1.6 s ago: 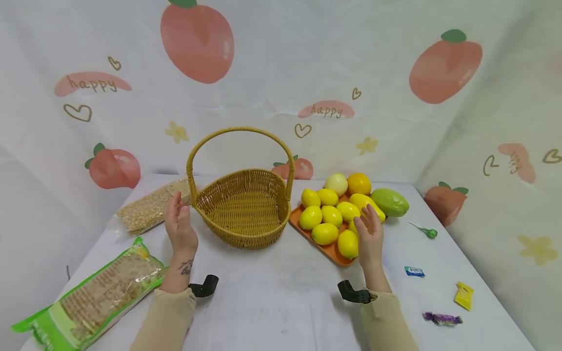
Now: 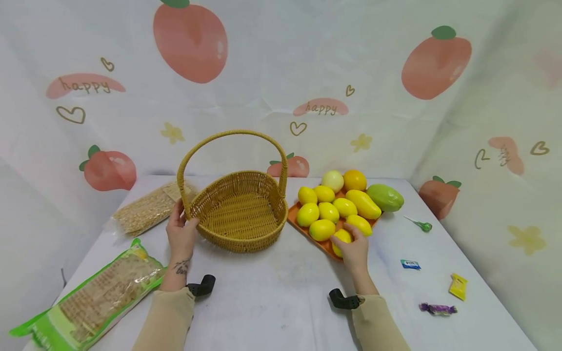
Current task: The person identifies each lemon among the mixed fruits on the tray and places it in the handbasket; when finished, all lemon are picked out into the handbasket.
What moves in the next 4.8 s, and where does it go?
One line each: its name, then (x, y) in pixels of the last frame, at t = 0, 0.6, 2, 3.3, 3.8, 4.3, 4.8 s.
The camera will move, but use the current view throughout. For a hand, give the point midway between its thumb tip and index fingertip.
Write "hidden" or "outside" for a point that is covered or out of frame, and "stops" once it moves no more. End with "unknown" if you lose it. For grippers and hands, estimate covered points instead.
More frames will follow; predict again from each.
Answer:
yellow lemon: (342, 243) (346, 235) (239, 182) (251, 216) stops
yellow lemon: (358, 226) (358, 226) (358, 226) (358, 226) (355, 228) (354, 230) (330, 224)
right hand: (336, 231) (341, 231) (236, 176) (361, 209) (353, 219) (349, 222) (324, 216)

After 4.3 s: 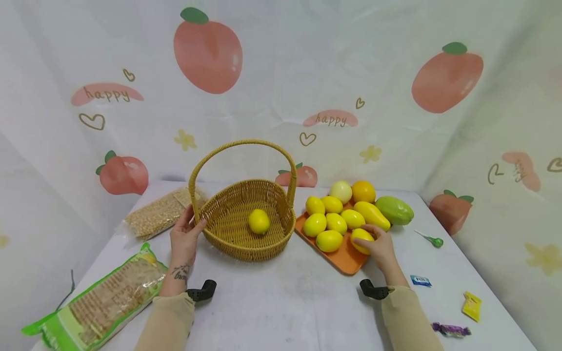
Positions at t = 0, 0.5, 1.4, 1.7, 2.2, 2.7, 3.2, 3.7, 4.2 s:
yellow lemon: (363, 241) (339, 234) (240, 193) (245, 226) stops
yellow lemon: (329, 241) (329, 241) (329, 241) (329, 241) (329, 241) (329, 241) (330, 244) (336, 245) (299, 224)
right hand: (357, 233) (332, 225) (232, 183) (235, 185) (295, 207) (324, 230) (324, 240) (328, 242) (292, 219)

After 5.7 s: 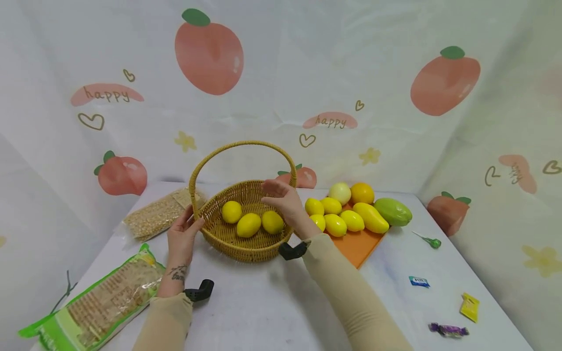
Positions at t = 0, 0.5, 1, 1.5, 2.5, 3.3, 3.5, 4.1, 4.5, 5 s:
yellow lemon: (352, 221) (352, 221) (352, 221) (351, 223) (356, 223) (287, 218) (270, 207) (259, 213) (261, 237) (261, 237)
right hand: (260, 191) (332, 197) (352, 209) (349, 214) (354, 218) (281, 212) (265, 202) (256, 196) (295, 203) (343, 217)

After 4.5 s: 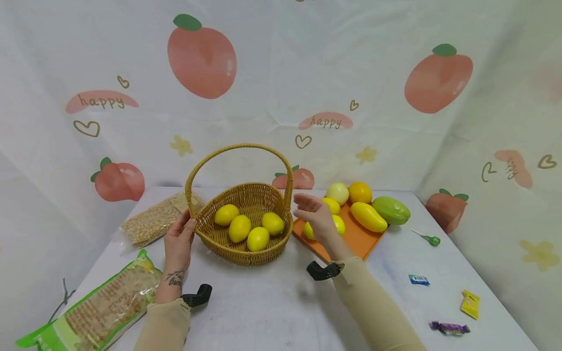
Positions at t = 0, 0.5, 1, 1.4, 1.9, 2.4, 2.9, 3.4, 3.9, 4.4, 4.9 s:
yellow lemon: (337, 225) (337, 225) (335, 227) (334, 226) (338, 228) (335, 231) (291, 219) (256, 193) (254, 196) (253, 218) (253, 218)
right hand: (292, 204) (340, 217) (337, 220) (332, 220) (336, 222) (330, 225) (284, 213) (249, 186) (246, 189) (271, 201) (322, 220)

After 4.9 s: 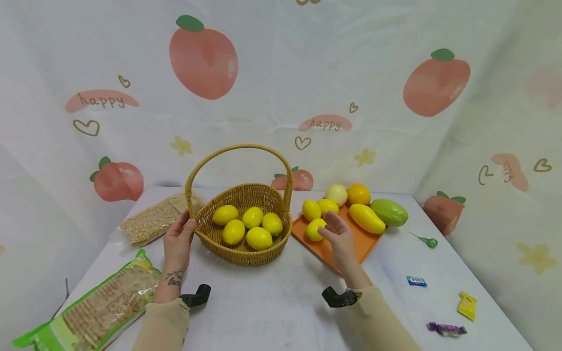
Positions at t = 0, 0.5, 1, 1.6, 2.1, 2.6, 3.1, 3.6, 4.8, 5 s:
yellow lemon: (316, 230) (316, 230) (316, 229) (319, 230) (315, 228) (265, 214) (251, 194) (247, 207) (240, 225) (240, 225)
right hand: (321, 221) (324, 222) (315, 219) (316, 223) (308, 223) (256, 207) (242, 187) (243, 189) (331, 203) (332, 197)

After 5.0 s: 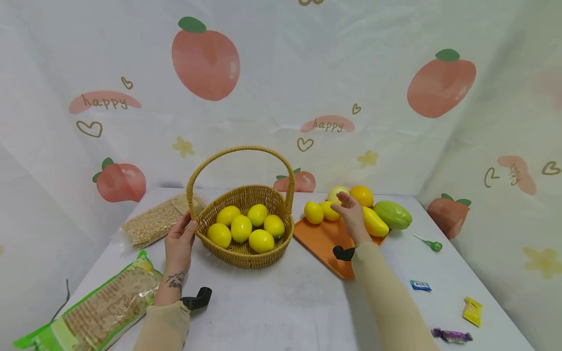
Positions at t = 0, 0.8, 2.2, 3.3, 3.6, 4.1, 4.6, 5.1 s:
yellow lemon: (330, 211) (324, 211) (315, 208) (239, 243) stops
yellow lemon: (313, 213) (313, 213) (313, 213) (313, 213) (313, 213) (307, 230) (312, 228) (297, 226)
right hand: (334, 199) (321, 206) (312, 205) (287, 214) (307, 215) (299, 224) (304, 223) (289, 220)

